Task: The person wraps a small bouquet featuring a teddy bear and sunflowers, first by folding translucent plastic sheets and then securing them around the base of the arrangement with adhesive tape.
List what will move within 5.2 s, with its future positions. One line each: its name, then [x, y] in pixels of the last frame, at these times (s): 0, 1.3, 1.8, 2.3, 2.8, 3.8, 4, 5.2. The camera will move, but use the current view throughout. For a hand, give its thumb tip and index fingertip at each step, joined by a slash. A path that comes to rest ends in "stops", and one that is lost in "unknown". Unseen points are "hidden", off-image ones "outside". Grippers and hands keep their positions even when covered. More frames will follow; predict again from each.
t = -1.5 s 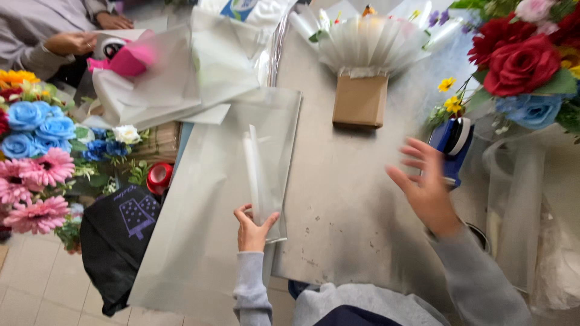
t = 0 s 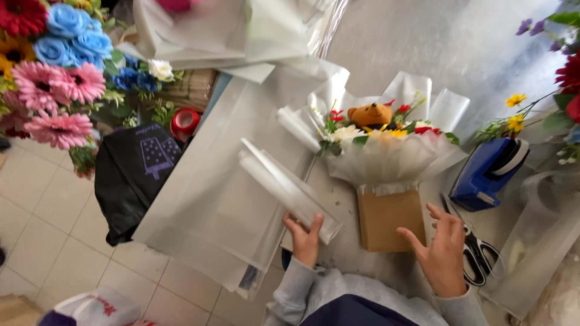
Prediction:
teddy bear bouquet with cardboard base: [385, 158] [382, 162] [383, 161] [385, 159] [384, 158] [391, 156] [393, 156] [397, 128]
folded translucent plastic sheet: [288, 190] [298, 174] [301, 163] [299, 160] [298, 166] [302, 169] [302, 169] [281, 149]
left hand: [319, 216]/[295, 208] [340, 214]/[332, 208] [340, 203]/[331, 189] [329, 205]/[324, 207] [350, 201]/[350, 191] [365, 190]/[358, 188] [374, 188]/[361, 189] [357, 182]/[344, 167]
right hand: [401, 233]/[430, 205] [352, 212]/[356, 204] [356, 201]/[358, 198] [359, 196]/[361, 194] [354, 198]/[359, 193] [366, 190]/[373, 191] [370, 190]/[378, 188] [404, 208]/[415, 181]

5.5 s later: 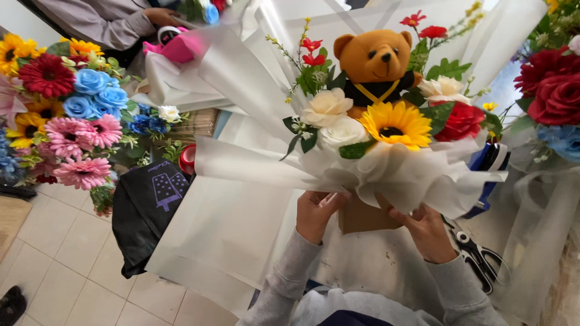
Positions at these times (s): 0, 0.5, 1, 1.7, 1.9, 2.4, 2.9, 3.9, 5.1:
teddy bear bouquet with cardboard base: [385, 136] [406, 130] [411, 141] [402, 130] [396, 122] [390, 118] [410, 122] [395, 134] [364, 148]
folded translucent plastic sheet: [258, 166] [245, 169] [260, 189] [275, 188] [280, 181] [332, 159] [403, 142] [405, 144] [256, 158]
left hand: [343, 197]/[334, 180] [336, 206]/[338, 190] [345, 196]/[337, 173] [368, 182]/[339, 154] [374, 178]/[341, 156] [352, 160]/[336, 143] [352, 158]/[341, 143] [337, 172]/[335, 152] [344, 198]/[329, 176]
right hand: [389, 210]/[395, 184] [388, 204]/[388, 182] [397, 197]/[394, 179] [395, 183]/[390, 176] [386, 176]/[382, 167] [366, 228]/[398, 209] [387, 151]/[417, 158] [451, 149]/[510, 142] [373, 222]/[380, 190]

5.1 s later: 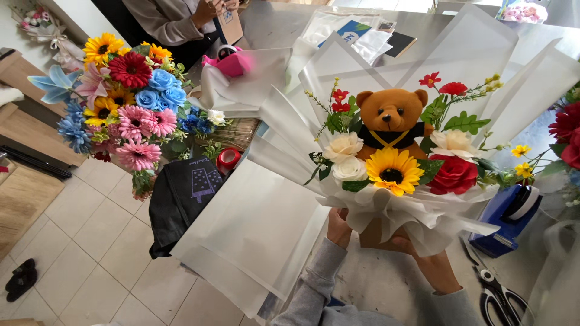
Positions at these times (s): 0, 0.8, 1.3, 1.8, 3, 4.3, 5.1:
teddy bear bouquet with cardboard base: [394, 168] [400, 174] [399, 172] [389, 166] [374, 173] [405, 185] [402, 183]
folded translucent plastic sheet: [290, 163] [295, 163] [296, 168] [294, 160] [312, 153] [332, 168] [329, 166]
left hand: [368, 212]/[356, 190] [357, 210]/[353, 193] [359, 212]/[351, 193] [366, 213]/[356, 192] [362, 204]/[348, 200] [380, 216]/[374, 218] [380, 213]/[373, 215]
right hand: [395, 237]/[405, 209] [408, 242]/[410, 237] [414, 241]/[410, 226] [397, 240]/[404, 215] [511, 237]/[513, 241] [426, 237]/[447, 238] [415, 238]/[446, 238]

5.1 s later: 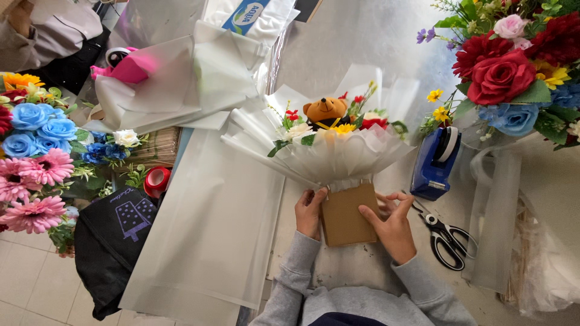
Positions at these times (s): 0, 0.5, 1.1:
strip of clear tape: [387, 203] [328, 201] [327, 195]
right hand: [360, 208]/[388, 198] [327, 219]/[337, 212] [339, 209]/[347, 201]

